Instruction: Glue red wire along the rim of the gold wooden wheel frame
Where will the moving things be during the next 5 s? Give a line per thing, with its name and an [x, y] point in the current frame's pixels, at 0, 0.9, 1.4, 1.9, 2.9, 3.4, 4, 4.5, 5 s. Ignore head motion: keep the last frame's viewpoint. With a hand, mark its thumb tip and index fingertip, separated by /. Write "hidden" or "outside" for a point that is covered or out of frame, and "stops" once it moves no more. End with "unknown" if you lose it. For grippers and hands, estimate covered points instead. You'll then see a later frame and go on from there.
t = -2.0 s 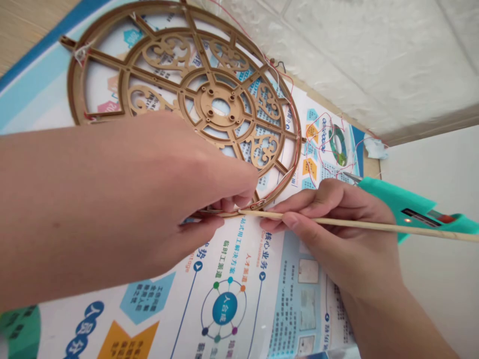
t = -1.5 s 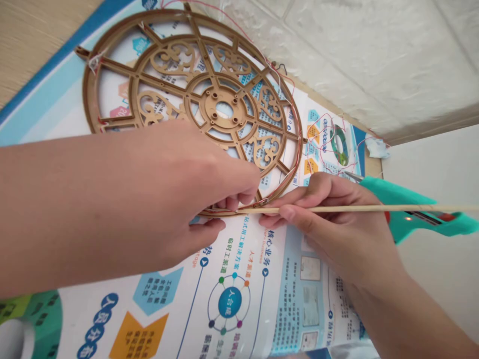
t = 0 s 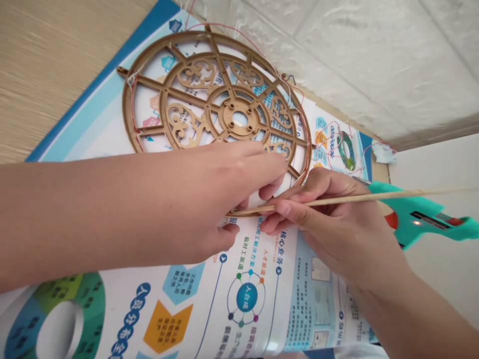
long thin bamboo stick: [352, 198] [327, 266] [388, 229] [398, 271] outside [417, 214] [425, 216] [428, 203] [443, 214]
left hand: [234, 208]/[256, 201] [231, 209]/[255, 203] [252, 220]/[266, 204] [272, 183]/[256, 200] unknown
right hand: [273, 201]/[302, 208] [257, 244]/[254, 231] [314, 215]/[358, 223] [307, 237]/[317, 246] unknown

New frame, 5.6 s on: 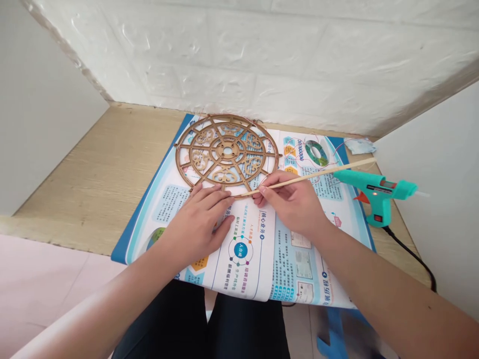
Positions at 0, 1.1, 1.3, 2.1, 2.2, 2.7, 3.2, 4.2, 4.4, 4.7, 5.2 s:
long thin bamboo stick: [308, 177] [306, 180] [309, 188] [257, 234] [256, 232] [262, 229] [271, 212] [282, 246] stops
teal hot glue gun: [377, 192] [377, 192] [377, 192] [377, 192] [377, 192] [377, 192] [377, 192] [374, 193] [379, 189] [470, 196] [287, 226]
left hand: [230, 216]/[236, 201] [229, 215]/[236, 202] [228, 214]/[231, 201] [215, 208]/[212, 195] [215, 208]/[212, 195] [222, 207]/[216, 198] [227, 194]/[226, 201] [225, 191]/[217, 197] [226, 189]/[219, 196] [231, 187]/[219, 195] [230, 188]/[224, 194]
right hand: [257, 186]/[261, 194] [261, 185]/[260, 190] [265, 178]/[261, 177] [234, 205]/[238, 192] [233, 202]/[237, 189] [234, 201]/[239, 193] [250, 190]/[247, 194] [374, 204]/[386, 201] [360, 194]/[365, 197] [417, 195]/[417, 194] [279, 230]/[281, 231]

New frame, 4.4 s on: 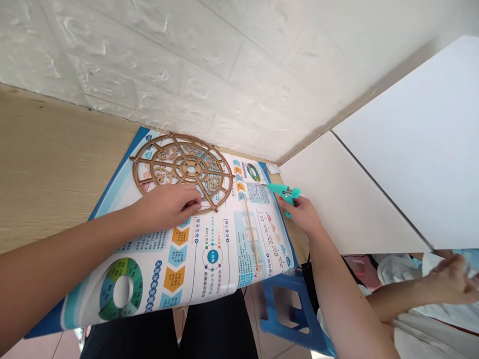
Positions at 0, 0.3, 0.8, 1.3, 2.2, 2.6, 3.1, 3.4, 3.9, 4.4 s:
teal hot glue gun: [285, 195] [313, 196] [245, 225] [239, 221] [241, 215] [240, 215] [238, 214] [239, 214] [236, 214] [231, 215]
right hand: [278, 199]/[280, 201] [299, 198]/[299, 197] [242, 230]/[244, 231] [236, 224]/[247, 226] [232, 218]/[249, 223] [229, 218]/[246, 224] [226, 218]/[244, 224] [227, 219]/[242, 225] [225, 219]/[241, 224] [220, 220]/[236, 225]

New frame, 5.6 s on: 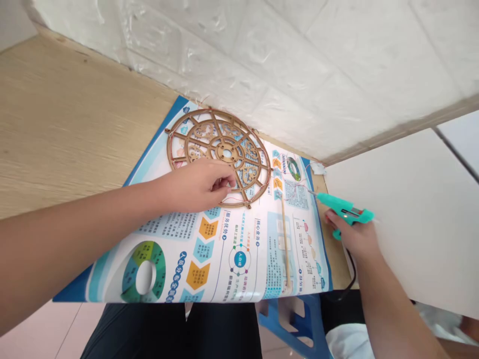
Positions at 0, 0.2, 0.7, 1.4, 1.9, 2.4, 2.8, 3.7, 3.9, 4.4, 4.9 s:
long thin bamboo stick: [285, 237] [285, 237] [285, 237] [287, 238] [329, 204] [303, 199] [296, 198] [293, 213] [292, 214] [291, 214] [291, 206]
teal hot glue gun: [333, 211] [338, 210] [341, 220] stops
left hand: [231, 188]/[229, 194] [234, 196]/[234, 195] [240, 203]/[235, 200] [238, 207]/[234, 207] [237, 203]/[235, 207] [238, 199]/[236, 205] [238, 200]/[237, 203] [238, 202]/[233, 203] [237, 200]/[233, 204] [236, 198]/[232, 205] [233, 202]/[233, 204]

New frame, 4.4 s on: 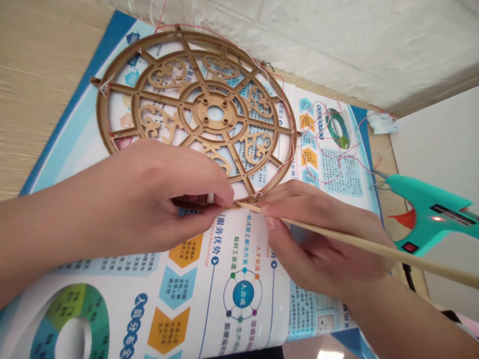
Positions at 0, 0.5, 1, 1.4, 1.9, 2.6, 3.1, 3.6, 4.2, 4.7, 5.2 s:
long thin bamboo stick: [352, 240] [354, 218] [351, 221] [351, 222] [350, 217] [381, 240] [374, 233] [360, 246] [338, 230] [323, 205] [308, 209]
left hand: [223, 200]/[218, 211] [219, 207]/[218, 211] [214, 205]/[211, 210] [217, 206]/[214, 212] [214, 204]/[210, 214] [206, 210]/[208, 216] [206, 212]/[206, 215] [203, 211]/[204, 214] [204, 218]/[202, 212] [167, 199]/[191, 204] [192, 192]/[191, 200]
right hand: [270, 219]/[260, 224] [267, 215]/[260, 218] [263, 217]/[252, 219] [266, 219]/[257, 219] [261, 214]/[249, 218] [248, 222]/[234, 227] [257, 220]/[238, 220] [242, 222]/[219, 228] [235, 217]/[212, 224] [245, 208]/[228, 212] [242, 208]/[231, 216]

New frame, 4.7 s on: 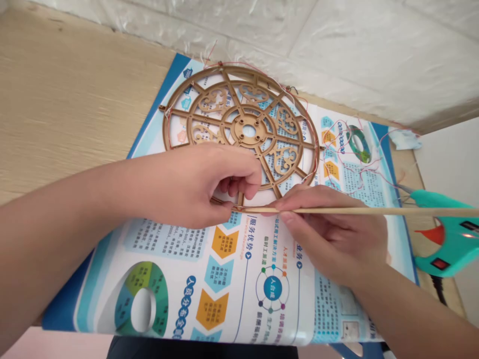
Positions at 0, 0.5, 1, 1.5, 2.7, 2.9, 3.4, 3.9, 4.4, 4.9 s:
long thin bamboo stick: [356, 210] [341, 215] [342, 219] [342, 220] [346, 215] [347, 214] [425, 238] [349, 281] [345, 269] [345, 269]
teal hot glue gun: [454, 227] [454, 227] [454, 227] [454, 227] [454, 227] [454, 227] [454, 227] [454, 227] outside [448, 247]
left hand: [219, 200]/[241, 205] [235, 196]/[238, 202] [229, 194]/[240, 204] [230, 196]/[238, 204] [235, 199]/[236, 207] [234, 198]/[237, 208] [225, 197]/[242, 211] [236, 223]/[235, 220] [259, 226]/[224, 222] [236, 202]/[206, 187]
right hand: [282, 211]/[274, 213] [280, 211]/[273, 216] [279, 215]/[271, 218] [280, 213]/[274, 217] [279, 211]/[271, 215] [279, 211]/[272, 215] [310, 202]/[306, 203] [376, 256]/[340, 239] [451, 240]/[445, 237] [400, 265]/[374, 260]

